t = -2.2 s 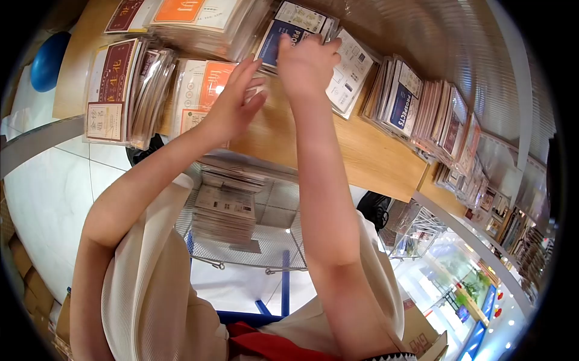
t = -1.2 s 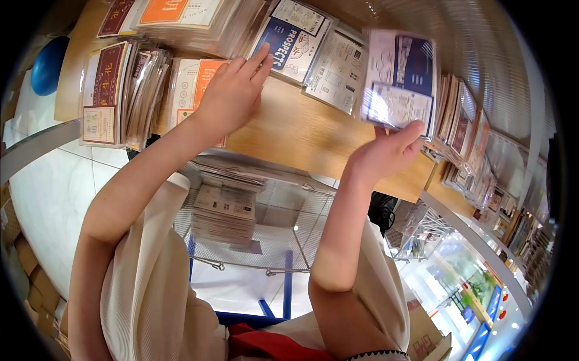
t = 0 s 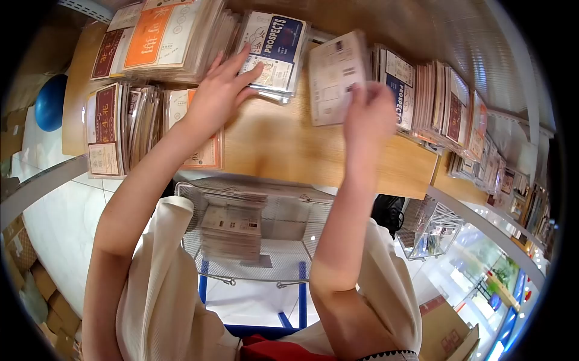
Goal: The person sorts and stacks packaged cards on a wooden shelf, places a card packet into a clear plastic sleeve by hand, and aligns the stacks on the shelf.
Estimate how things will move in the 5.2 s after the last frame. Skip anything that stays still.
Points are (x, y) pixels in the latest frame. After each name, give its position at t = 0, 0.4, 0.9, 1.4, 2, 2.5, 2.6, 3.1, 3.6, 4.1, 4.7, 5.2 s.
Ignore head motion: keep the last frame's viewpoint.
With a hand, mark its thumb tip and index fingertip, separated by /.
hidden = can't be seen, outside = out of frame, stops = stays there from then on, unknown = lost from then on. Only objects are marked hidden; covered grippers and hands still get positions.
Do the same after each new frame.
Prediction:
blue PROSPECTS card packet: (271, 52) (271, 52) (271, 52) (271, 52) (271, 52) (271, 52) (271, 52) (270, 53) (284, 51) (239, 121) (299, 61) (290, 71)
stack of blue PROSPECTS packets: (270, 60) (270, 60) (270, 60) (270, 60) (270, 60) (270, 60) (270, 60) (270, 59) (283, 58) (248, 122) (297, 67) (287, 77)
blue PROSPECTS packet with white back: (337, 78) (278, 55) (279, 55) (301, 42) (307, 65) (366, 72) (352, 71) (341, 61) (349, 61) (334, 63) hidden hidden
small bunch of blue PROSPECTS packets: (396, 88) (396, 88) (409, 76) (359, 82) (336, 72) (318, 66) (318, 66) (327, 65) (338, 66) (322, 69) hidden hidden
left hand: (252, 91)/(261, 65) (234, 109)/(239, 70) (245, 96)/(268, 74) (243, 61)/(243, 48) (275, 100)/(290, 97) (266, 77)/(249, 45) (253, 57)/(231, 36) (267, 55)/(258, 58) (279, 55)/(289, 58) (225, 147)/(221, 124) (294, 73)/(268, 61) (268, 51)/(273, 63)
right hand: (355, 86)/(367, 91) (309, 69)/(336, 62) (391, 107)/(411, 100) (344, 108)/(370, 92) (305, 86)/(329, 66) (394, 78)/(395, 65) (375, 72)/(374, 65) (334, 56)/(344, 64) (349, 60)/(348, 68) (328, 69)/(347, 64) (350, 54)/(330, 62) (318, 69)/(305, 77)

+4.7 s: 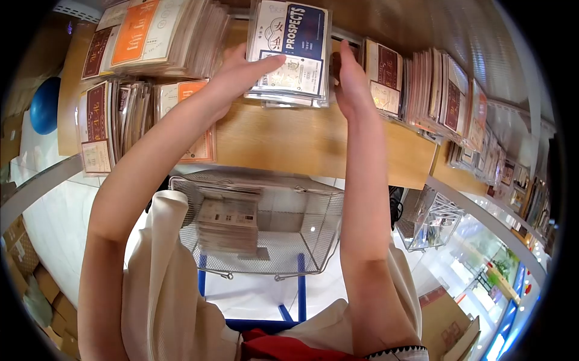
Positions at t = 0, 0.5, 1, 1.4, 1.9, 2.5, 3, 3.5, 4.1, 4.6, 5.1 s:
blue PROSPECTS card packet: (289, 50) (281, 60) (284, 51) (287, 43) (291, 34) (294, 20) stops
stack of blue PROSPECTS packets: (289, 56) (278, 66) (290, 65) (288, 62) (291, 37) (292, 29) stops
small bunch of maroon card packets: (384, 78) (384, 78) (384, 78) (384, 78) (384, 78) (383, 73) (371, 89) (263, 138) (87, 44) (103, 42) (103, 42)
small bunch of maroon card packets: hidden hidden hidden hidden hidden hidden (381, 73) (381, 73) (378, 73) (366, 82) (103, 124)
left hand: (284, 61)/(258, 51) (256, 40)/(263, 52) (265, 118)/(240, 33) (266, 108)/(247, 36) (271, 69)/(282, 81) (292, 47)/(298, 59) (282, 118)/(298, 123) (263, 166)/(268, 142) (72, 50)/(70, 46) (85, 65)/(75, 50) (96, 181)/(107, 117)
right hand: (342, 40)/(322, 49) (309, 56)/(297, 66) (289, 127)/(331, 51) (286, 114)/(334, 44) (254, 8)/(247, 15) (352, 92)/(391, 76) (350, 118)/(389, 91) (271, 200)/(286, 135) (353, 93)/(394, 84) (343, 116)/(374, 101) (126, 200)/(136, 114)

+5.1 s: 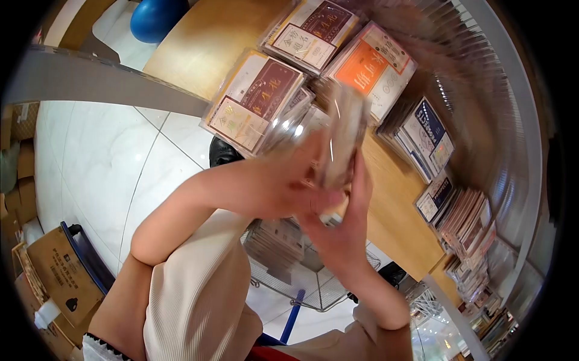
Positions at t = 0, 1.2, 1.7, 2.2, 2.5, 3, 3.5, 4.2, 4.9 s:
stack of blue PROSPECTS packets: (418, 138) (418, 138) (418, 138) (418, 138) (418, 138) (418, 138) (434, 154) (449, 176) (449, 176)
small bunch of maroon card packets: (340, 137) (271, 96) (257, 101) stops
blue PROSPECTS card packet: (434, 196) (438, 185) (447, 190) (434, 136) (435, 139) (435, 139) (446, 154) (459, 176) (459, 176)
left hand: (335, 187)/(344, 133) (275, 116)/(295, 68) (313, 143)/(344, 121) (316, 185)/(333, 151) (318, 163)/(309, 123) (387, 120)/(380, 112) (414, 133)/(412, 133) (417, 132)/(434, 111) (373, 83)/(372, 45)
right hand: (305, 203)/(357, 150) (418, 184)/(440, 200) (442, 189)/(447, 193) (423, 165)/(440, 133) (357, 162)/(372, 148) (452, 175)/(441, 159) (458, 176)/(450, 166) (407, 124)/(398, 121) (390, 91)/(385, 91)

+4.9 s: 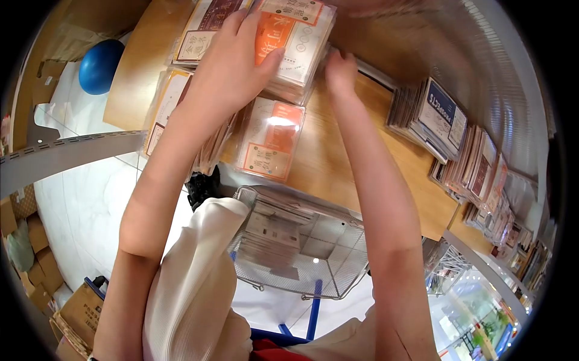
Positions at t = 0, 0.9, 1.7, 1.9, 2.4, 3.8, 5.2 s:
small bunch of maroon card packets: (206, 29) (206, 29) (206, 29) (206, 29) (206, 29) (206, 29) (220, 34)
tall stack of large orange packets: (291, 43) (318, 69) (320, 68) (341, 73) (362, 72) (358, 67) (358, 67)
short stack of orange packets: (271, 139) (271, 139) (271, 139) (271, 139) (271, 139) (276, 148) (304, 143)
tall stack of maroon packets: (207, 34) (207, 34) (207, 34) (207, 34) (207, 34) (207, 34) (218, 41)
left hand: (277, 48)/(260, 11) (315, 65)/(315, 25) (294, 134)/(275, 95) (297, 128)/(287, 96) (307, 94)/(304, 81) (296, 135)/(277, 114) (202, 10)/(217, 20)
right hand: (331, 50)/(328, 52) (351, 80)/(348, 77) (355, 92)/(355, 87) (366, 108)/(364, 101) (371, 107)/(368, 101) (275, 169)/(289, 166) (247, 35)/(234, 42)

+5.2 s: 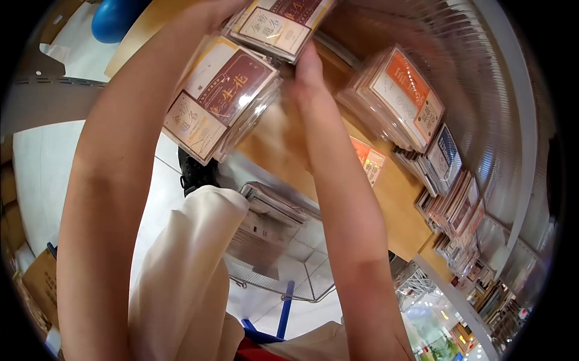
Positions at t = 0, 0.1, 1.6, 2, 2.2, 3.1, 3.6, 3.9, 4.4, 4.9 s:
small bunch of maroon card packets: (282, 20) (284, 23) (308, 27) (310, 15) (305, 13) stops
small bunch of maroon card packets: (219, 97) (219, 97) (219, 97) (219, 97) (219, 97) (252, 115) (279, 83) (265, 83) (248, 100) (246, 99)
tall stack of maroon packets: (282, 27) (284, 30) (304, 40) (304, 28) (288, 27) stops
tall stack of maroon packets: (225, 103) (225, 103) (225, 103) (225, 103) (225, 103) (250, 112) (271, 91) (262, 91) (248, 103) (247, 101)
left hand: outside/(280, 4) outside/(282, 9) (306, 21)/outside (279, 8)/outside (278, 15)/outside (185, 107)/(212, 112) (221, 56)/(228, 55) (209, 47)/(219, 42) (201, 46)/(216, 63) (203, 46)/(216, 66)
right hand: (302, 31)/(284, 32) (303, 36)/(284, 38) (275, 43)/(262, 40) (267, 49)/(256, 54) (267, 53)/(253, 63) (298, 130)/(284, 125) (334, 119)/(322, 96) (299, 114)/(313, 88) (268, 143)/(283, 124) (266, 140)/(287, 128)

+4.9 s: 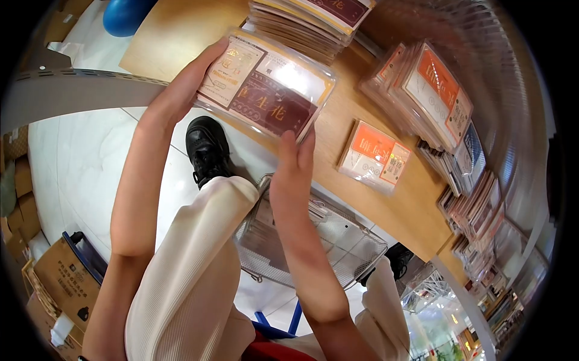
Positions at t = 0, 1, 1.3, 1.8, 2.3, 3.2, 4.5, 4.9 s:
small bunch of maroon card packets: (265, 87) (264, 86) (264, 86) (264, 86) (264, 86) (266, 89) (300, 92) (300, 92)
tall stack of maroon packets: (266, 89) (264, 90) (264, 90) (264, 90) (264, 90) (268, 91) (292, 93) (292, 93)
small bunch of maroon card packets: (486, 204) (486, 204) (482, 211) (474, 236) outside outside stops
left hand: (217, 33)/(233, 54) (174, 53)/(195, 15) (352, 193)/(389, 183) (351, 179)/(387, 151) (308, 138)/(314, 99) (226, 41)/(229, 36) (314, 98)/(350, 54) (362, 183)/(399, 156)
right hand: (286, 130)/(309, 118) (446, 211)/(473, 196) (461, 216)/(485, 216) (466, 254)/(465, 250) (378, 32)/outside (292, 121)/(319, 109) (475, 183)/(477, 171) (464, 202)/(486, 204)

